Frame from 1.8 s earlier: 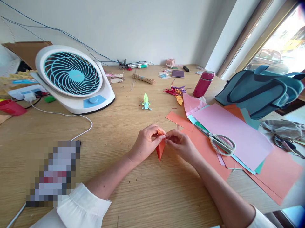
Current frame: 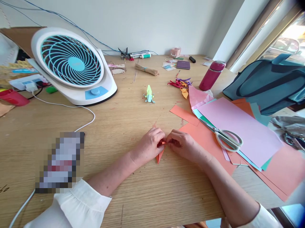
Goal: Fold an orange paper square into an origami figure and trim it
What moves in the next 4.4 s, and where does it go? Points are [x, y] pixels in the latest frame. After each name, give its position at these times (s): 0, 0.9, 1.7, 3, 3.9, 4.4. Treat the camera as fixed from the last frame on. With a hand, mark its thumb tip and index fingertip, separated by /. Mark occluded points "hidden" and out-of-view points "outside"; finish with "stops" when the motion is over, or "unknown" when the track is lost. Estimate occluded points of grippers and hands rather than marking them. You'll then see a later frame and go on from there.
orange folded origami paper: [161, 151] [161, 150] [160, 148] [167, 137] [175, 133] [172, 131]
left hand: [162, 142]/[164, 145] [162, 142]/[164, 145] [161, 146]/[165, 151] [169, 131]/[167, 133] [168, 128]/[170, 131] [164, 126]/[168, 127]
right hand: [172, 143]/[168, 146] [173, 142]/[169, 144] [171, 143]/[168, 145] [171, 135]/[172, 138] [175, 133]/[173, 133] [178, 129]/[176, 128]

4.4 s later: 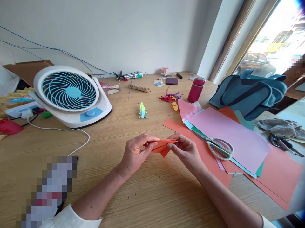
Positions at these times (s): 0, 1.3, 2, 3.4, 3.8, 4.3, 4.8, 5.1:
orange folded origami paper: [163, 146] [161, 148] [162, 149] [161, 149] [163, 151] [160, 153] [156, 146] [157, 147]
left hand: [155, 142]/[159, 143] [157, 144]/[161, 144] [158, 147]/[162, 147] [161, 149]/[157, 151] [162, 154]/[159, 156] [163, 151]/[159, 154] [157, 146]/[154, 149] [157, 145]/[156, 148]
right hand: [168, 144]/[168, 142] [169, 144]/[168, 147] [166, 148]/[167, 151] [170, 144]/[169, 145] [166, 150]/[169, 152] [165, 150]/[163, 152] [167, 147]/[164, 146] [166, 147]/[165, 145]

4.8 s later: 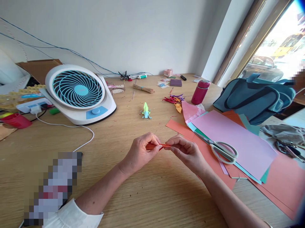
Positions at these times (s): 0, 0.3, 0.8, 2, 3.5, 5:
orange folded origami paper: [160, 146] [161, 147] [162, 151] [159, 153] [164, 152] [165, 177]
left hand: [161, 146]/[158, 149] [161, 145]/[160, 148] [164, 148]/[167, 147] [159, 146]/[162, 151] [162, 145]/[162, 145] [165, 181]/[170, 183]
right hand: [171, 147]/[167, 146] [170, 147]/[169, 145] [170, 146]/[169, 146] [165, 151]/[165, 151] [169, 150]/[167, 152] [180, 195]/[167, 182]

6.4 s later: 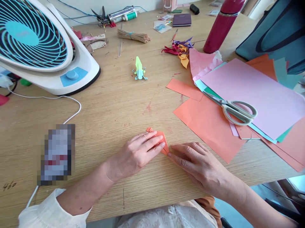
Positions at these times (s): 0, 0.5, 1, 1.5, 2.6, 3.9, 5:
right hand: [183, 166]/[167, 155] [182, 166]/[166, 157] [182, 167]/[168, 158] [180, 167]/[166, 157] [170, 151]/[159, 146] [176, 157]/[163, 150] [180, 167]/[169, 161]

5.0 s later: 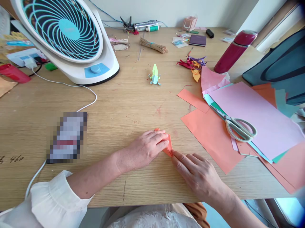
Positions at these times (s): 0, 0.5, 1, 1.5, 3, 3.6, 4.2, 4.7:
orange folded origami paper: [167, 143] [167, 144] [167, 145] [167, 146] [164, 148] [160, 126] [171, 125] [172, 123]
left hand: [161, 147]/[169, 144] [161, 147]/[170, 144] [160, 146]/[169, 144] [161, 146]/[168, 144] [163, 151]/[173, 130] [159, 131]/[158, 131] [166, 125]/[159, 133] [165, 124]/[154, 133]
right hand: [183, 169]/[172, 162] [184, 173]/[173, 167] [185, 178]/[176, 171] [188, 174]/[177, 169] [167, 143]/[168, 140] [159, 129]/[163, 129] [171, 118]/[177, 124] [175, 114]/[177, 122]

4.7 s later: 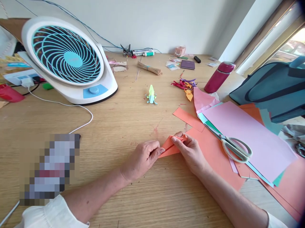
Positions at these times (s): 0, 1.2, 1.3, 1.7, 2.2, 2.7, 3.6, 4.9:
orange folded origami paper: [171, 146] [161, 147] [161, 147] [160, 147] [158, 150] [161, 150] [165, 146] [164, 160]
left hand: [163, 147]/[153, 157] [158, 150]/[166, 142] [158, 149]/[165, 141] [155, 139]/[160, 137] [154, 138]/[159, 136] [158, 145]/[165, 138] [158, 151]/[165, 143] [165, 148]/[176, 148]
right hand: [173, 137]/[176, 144] [167, 148]/[164, 141] [167, 148]/[165, 140] [168, 148]/[165, 138] [169, 150]/[160, 141] [171, 144]/[167, 146] [169, 141]/[172, 148] [169, 148]/[172, 155]

